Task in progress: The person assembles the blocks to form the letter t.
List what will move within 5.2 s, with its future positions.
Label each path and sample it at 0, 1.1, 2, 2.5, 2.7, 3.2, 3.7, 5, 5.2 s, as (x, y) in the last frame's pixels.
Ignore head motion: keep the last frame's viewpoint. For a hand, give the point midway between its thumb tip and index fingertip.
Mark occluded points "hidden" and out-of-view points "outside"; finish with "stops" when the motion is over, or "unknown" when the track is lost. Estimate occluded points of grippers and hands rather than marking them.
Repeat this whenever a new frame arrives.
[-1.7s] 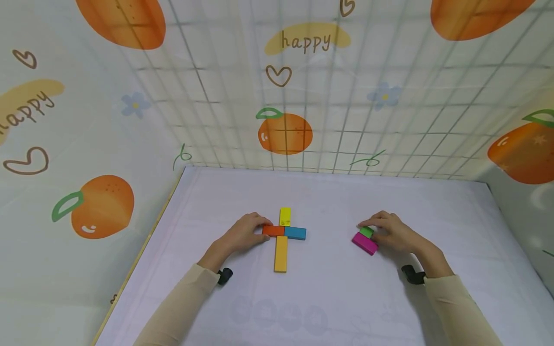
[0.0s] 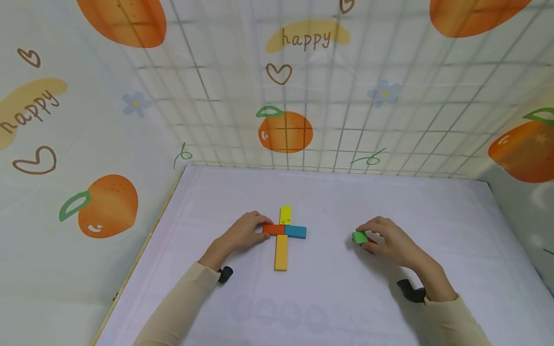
green square block: (360, 237) (336, 252) (310, 267) (300, 272) (296, 273) (291, 278) stops
right hand: (359, 239) (335, 254) (309, 269) (299, 274) (296, 276) (290, 281) (288, 282) (306, 269) (314, 265)

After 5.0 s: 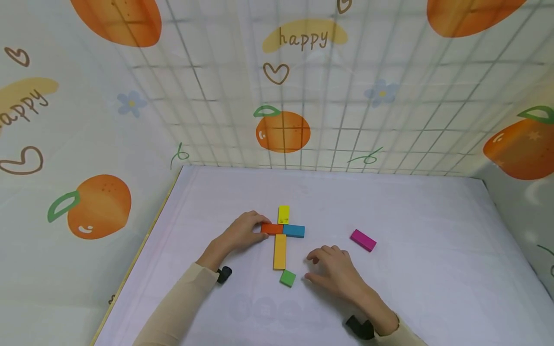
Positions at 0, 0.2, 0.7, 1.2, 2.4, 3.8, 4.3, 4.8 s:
magenta rectangular block: (363, 240) (363, 240) (363, 240) (363, 240) (363, 240) (347, 247) (334, 255) (321, 268)
right hand: (305, 268) (313, 264) (335, 254) (355, 244) (363, 242) (347, 249) (335, 258) (322, 270)

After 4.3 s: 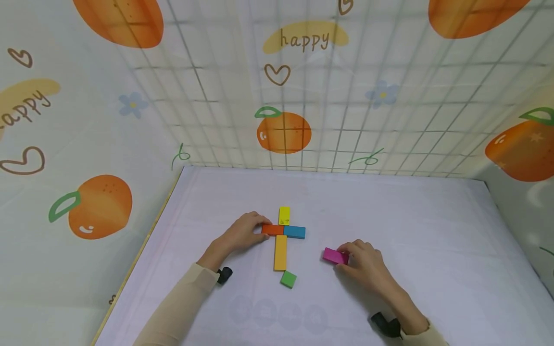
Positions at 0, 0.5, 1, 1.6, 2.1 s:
magenta rectangular block: (335, 257) (322, 270) (312, 280) stops
right hand: (336, 259) (322, 271) (313, 282) (310, 285) (309, 285)

